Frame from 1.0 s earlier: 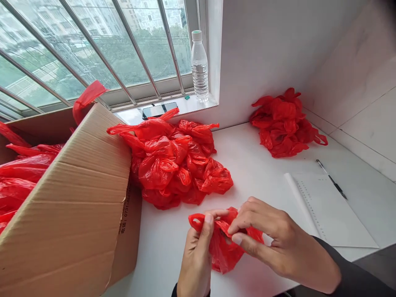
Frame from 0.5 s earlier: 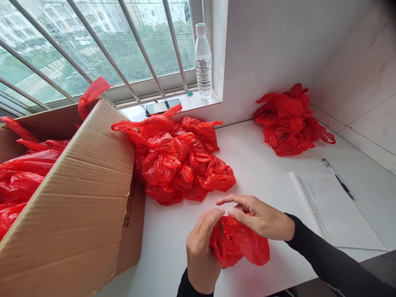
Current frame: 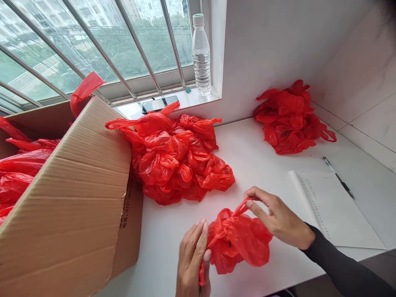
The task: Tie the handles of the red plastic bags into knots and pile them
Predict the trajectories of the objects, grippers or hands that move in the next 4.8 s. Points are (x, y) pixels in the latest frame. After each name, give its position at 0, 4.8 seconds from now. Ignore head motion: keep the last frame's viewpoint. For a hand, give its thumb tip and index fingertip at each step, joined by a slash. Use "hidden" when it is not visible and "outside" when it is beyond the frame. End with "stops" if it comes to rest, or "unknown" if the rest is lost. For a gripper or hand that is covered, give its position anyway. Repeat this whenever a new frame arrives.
left hand: (203, 252)/(206, 228) (211, 200)/(213, 181)
right hand: (247, 202)/(249, 209) (282, 105)/(288, 104)

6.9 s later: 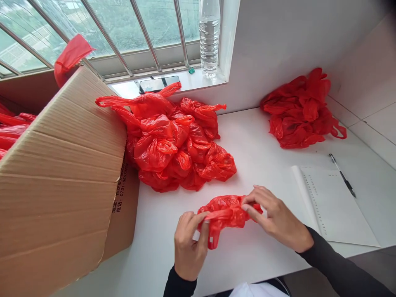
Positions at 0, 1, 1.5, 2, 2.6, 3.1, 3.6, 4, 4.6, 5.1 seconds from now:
left hand: (205, 222)/(211, 218) (222, 221)/(223, 193) (221, 220)/(225, 191) (223, 217)/(226, 188) (224, 218)/(223, 187) (210, 227)/(238, 214) (212, 238)/(242, 224) (223, 245)/(247, 234) (223, 242)/(247, 231) (221, 236)/(233, 222)
right hand: (245, 205)/(246, 210) (229, 215)/(226, 218) (230, 211)/(225, 216) (230, 208)/(230, 217) (228, 213)/(229, 218) (232, 202)/(237, 207) (237, 213)/(243, 216) (245, 225)/(253, 225) (238, 209)/(248, 220) (238, 199)/(241, 211)

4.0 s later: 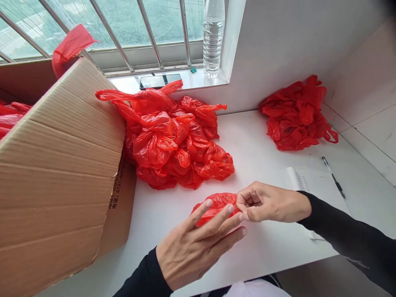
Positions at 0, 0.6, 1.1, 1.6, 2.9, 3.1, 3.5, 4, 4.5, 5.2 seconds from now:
left hand: (221, 241)/(245, 230) (221, 238)/(245, 226) (219, 232)/(232, 218) (226, 235)/(240, 222) (226, 197)/(232, 216) (231, 199)/(232, 211) (233, 203)/(230, 215) (222, 193)/(230, 201) (220, 197)/(229, 196) (213, 200)/(238, 181)
right hand: (243, 221)/(251, 221) (237, 205)/(247, 216) (238, 196)/(240, 208) (238, 203)/(239, 214) (233, 205)/(234, 211) (232, 203)/(231, 208) (232, 204)/(232, 210) (233, 196)/(230, 198) (235, 187)/(234, 193) (242, 183)/(244, 186)

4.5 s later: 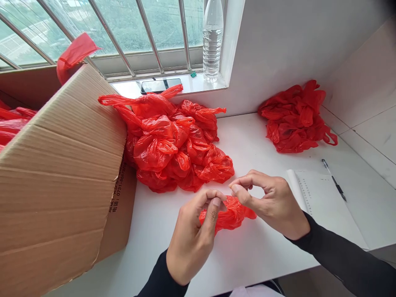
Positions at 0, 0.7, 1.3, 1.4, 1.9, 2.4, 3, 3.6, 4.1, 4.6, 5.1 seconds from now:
red plastic bag: (228, 214) (228, 214) (228, 214) (228, 214) (228, 214) (228, 214) (228, 216) (223, 221) (232, 245) (232, 242) (229, 238)
left hand: (220, 201)/(228, 199) (213, 203)/(237, 184) (201, 202)/(242, 188) (202, 202)/(245, 191) (212, 203)/(242, 192) (197, 209)/(214, 193) (204, 218)/(209, 215) (196, 225)/(196, 224) (218, 250)/(206, 252) (205, 243)/(211, 239) (177, 230)/(188, 227)
right hand: (234, 191)/(233, 197) (241, 187)/(243, 190) (239, 191)/(247, 195) (241, 192)/(253, 197) (240, 199)/(245, 198) (248, 178)/(249, 183) (245, 206)/(243, 207) (242, 221)/(229, 223) (242, 240)/(243, 233) (233, 227)/(226, 229) unknown

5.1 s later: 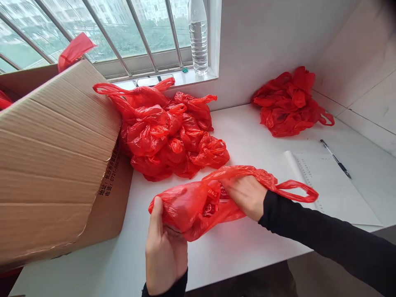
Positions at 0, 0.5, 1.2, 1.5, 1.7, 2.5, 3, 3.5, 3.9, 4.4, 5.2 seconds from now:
red plastic bag: (212, 200) (207, 201) (208, 203) (207, 201) (209, 205) (206, 207) (204, 207) (203, 205) (205, 204) (203, 206) (206, 203)
left hand: (159, 197)/(172, 195) (148, 205)/(161, 190) (151, 203)/(161, 190) (151, 201)/(163, 189) (154, 200)/(164, 188) (152, 199)/(169, 187) (149, 202)/(160, 186) (151, 199)/(163, 197) (149, 201)/(159, 196) (146, 203)/(151, 206) (154, 200)/(162, 195)

